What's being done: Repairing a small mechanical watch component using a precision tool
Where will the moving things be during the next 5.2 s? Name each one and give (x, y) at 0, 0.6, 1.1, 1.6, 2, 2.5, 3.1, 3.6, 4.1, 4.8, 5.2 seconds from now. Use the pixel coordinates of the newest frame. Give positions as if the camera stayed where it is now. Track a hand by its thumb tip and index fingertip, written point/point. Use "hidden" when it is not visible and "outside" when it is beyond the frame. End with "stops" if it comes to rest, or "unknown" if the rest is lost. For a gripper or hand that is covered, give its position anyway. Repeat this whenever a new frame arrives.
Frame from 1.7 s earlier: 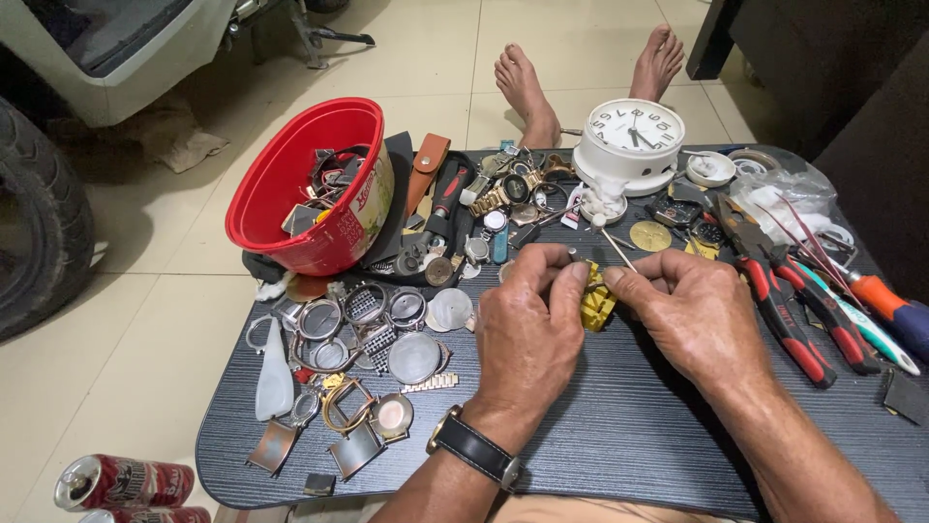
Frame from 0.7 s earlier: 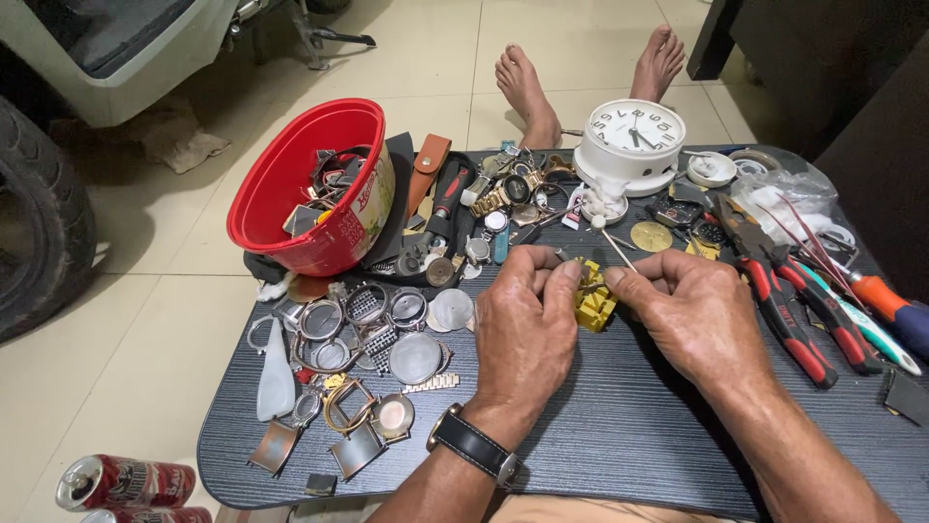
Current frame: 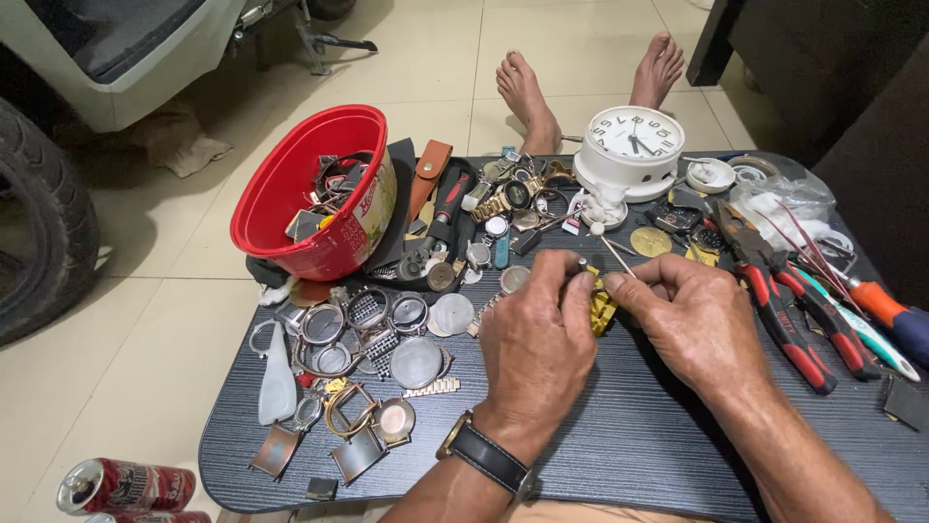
small watchmaker's hammer: (615, 254) (638, 258) (659, 238) (638, 268) (615, 255) (616, 254) (617, 256) (617, 256) (616, 255) (680, 241) (666, 255)
metal pin punch: (579, 264) (590, 265) (597, 263) (595, 273) (602, 271) (566, 259) (572, 262) (575, 263) (576, 262) (617, 262) (620, 271)
yellow watch band holder block: (599, 304) (609, 305) (610, 305) (612, 307) (611, 312) (599, 308) (602, 312) (602, 312) (603, 311) (621, 308) (624, 307)
left hand: (583, 281)/(578, 270) (588, 279)/(587, 270) (591, 282)/(591, 272) (588, 287)/(590, 281) (597, 286)/(595, 276) (575, 277)/(568, 263) (581, 279)/(570, 270) (580, 277)/(572, 269) (584, 280)/(573, 269) (609, 282)/(610, 272) (610, 286)/(613, 277)
right hand: (618, 287)/(625, 301) (673, 295)/(679, 288) (687, 276)/(687, 256) (669, 298)/(682, 305) (622, 291)/(629, 294) (617, 290)/(626, 295) (619, 288)/(626, 297) (617, 289)/(627, 297) (620, 290)/(629, 298) (711, 280)/(713, 256) (706, 295)/(708, 283)

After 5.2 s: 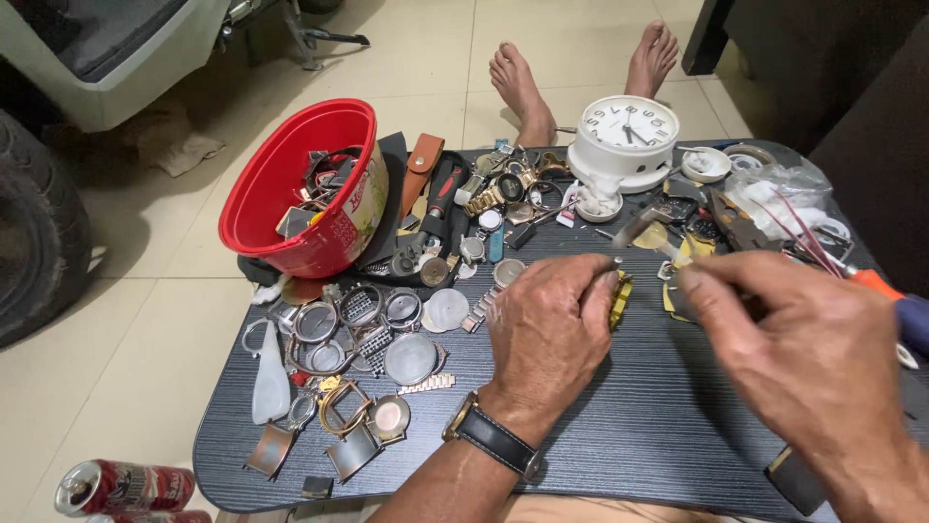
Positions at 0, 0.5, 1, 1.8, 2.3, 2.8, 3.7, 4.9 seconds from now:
small watchmaker's hammer: (662, 244) (667, 233) (617, 246) stops
metal pin punch: (615, 261) (610, 260) (606, 256) (570, 248) (578, 249) (578, 250) (587, 251) (569, 247)
yellow watch band holder block: (620, 298) (617, 298) (614, 295) (601, 301) (603, 303) (603, 302) (607, 302) (598, 304)
green and white toothbrush: hidden (862, 323) (815, 281) stops
left hand: (606, 277)/(609, 268) (602, 279)/(603, 271) (602, 274)/(604, 262) (582, 264)/(576, 250) (590, 265)/(579, 255) (588, 266)/(578, 256) (594, 270)/(584, 257) (580, 261)/(573, 255)
right hand: (702, 284)/(704, 272) (676, 275)/(683, 270) (628, 281)/(626, 296) (626, 283)/(625, 296) (627, 283)/(627, 295) (626, 284)/(625, 292) (626, 283)/(625, 295) (617, 290)/(625, 298)

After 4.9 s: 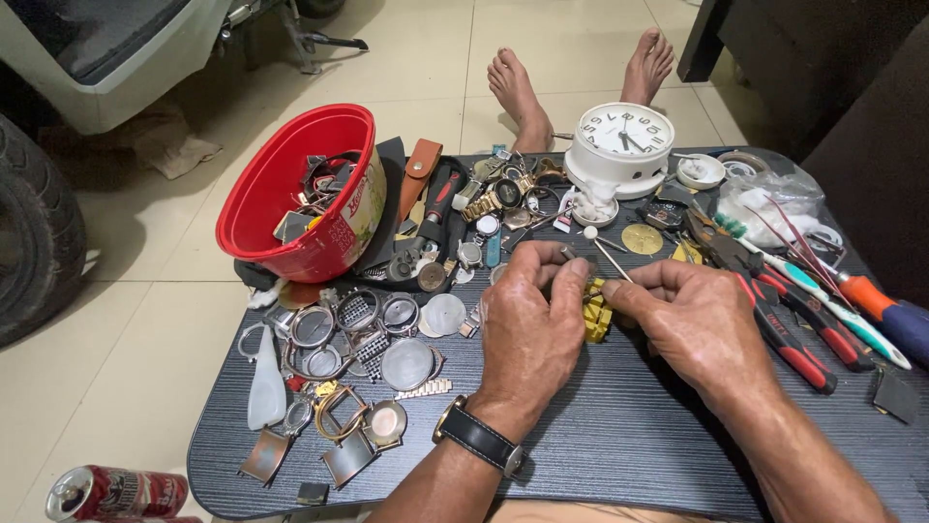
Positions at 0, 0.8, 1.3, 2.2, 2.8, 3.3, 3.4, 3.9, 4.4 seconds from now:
small watchmaker's hammer: (610, 257) (644, 284) (631, 294) (629, 256) (623, 259) (621, 260) (621, 261) (619, 261) (676, 245)
metal pin punch: (568, 254) (560, 276) (557, 276) (570, 258) (566, 258) (575, 261) (576, 263) (599, 262) (623, 261)
left hand: (578, 269)/(571, 263) (579, 286)/(567, 259) (573, 289)/(565, 260) (586, 271)/(574, 250) (581, 273)/(570, 248) (590, 276)/(582, 252) (591, 278)/(582, 251) (598, 281)/(600, 247) (616, 284)/(616, 270)
right hand: (615, 298)/(622, 305) (674, 319)/(677, 304) (662, 324)/(668, 326) (627, 292)/(626, 294) (612, 296)/(620, 300) (624, 294)/(621, 299) (624, 294)/(620, 301) (623, 295)/(619, 298) (706, 292)/(704, 278)

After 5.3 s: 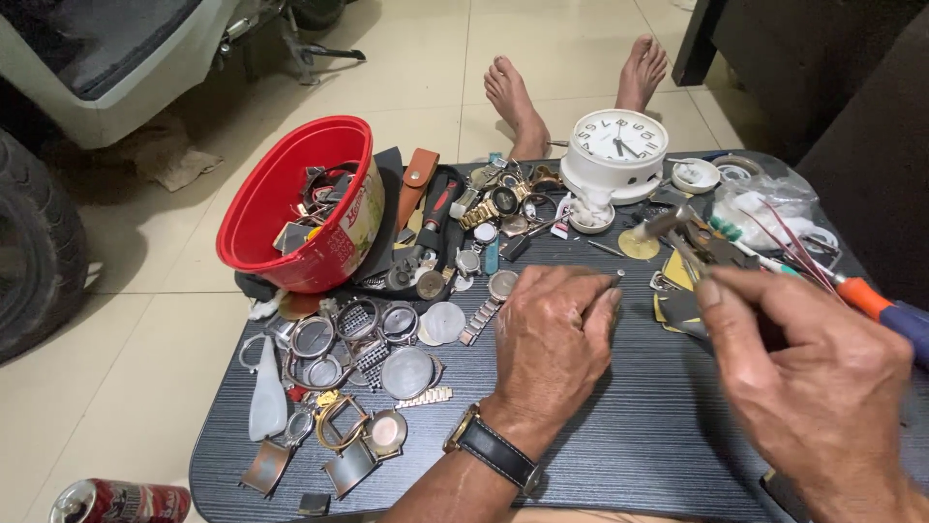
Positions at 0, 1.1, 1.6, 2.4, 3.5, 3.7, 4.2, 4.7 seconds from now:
small watchmaker's hammer: (682, 251) (623, 267) (626, 270) (622, 270) (619, 269) (619, 269) (618, 271) (646, 275)
metal pin punch: (618, 276) (600, 266) (587, 263) (592, 266) (584, 261) (585, 261) (579, 263) (575, 269)
left hand: (612, 297)/(614, 288) (599, 288)/(599, 275) (591, 282)/(587, 274) (593, 285)/(593, 277) (586, 278)/(585, 273) (587, 277)/(587, 274) (585, 279)/(583, 274) (585, 286)/(577, 286)
right hand: (720, 297)/(722, 271) (625, 303)/(622, 303) (628, 301)/(623, 306) (628, 298)/(624, 310) (624, 302)/(619, 311) (625, 300)/(620, 309) (624, 304)/(620, 311) (668, 311)/(653, 335)

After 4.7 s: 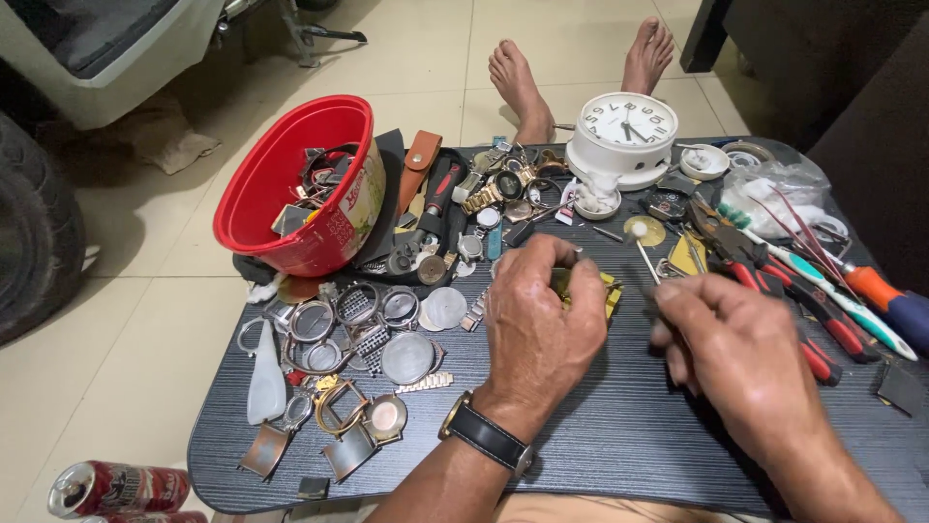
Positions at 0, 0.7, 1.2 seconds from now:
small watchmaker's hammer: (647, 260) (651, 281) (638, 252)
right hand: (669, 296)/(653, 321) (678, 313)/(669, 331) (648, 287)/(632, 299)

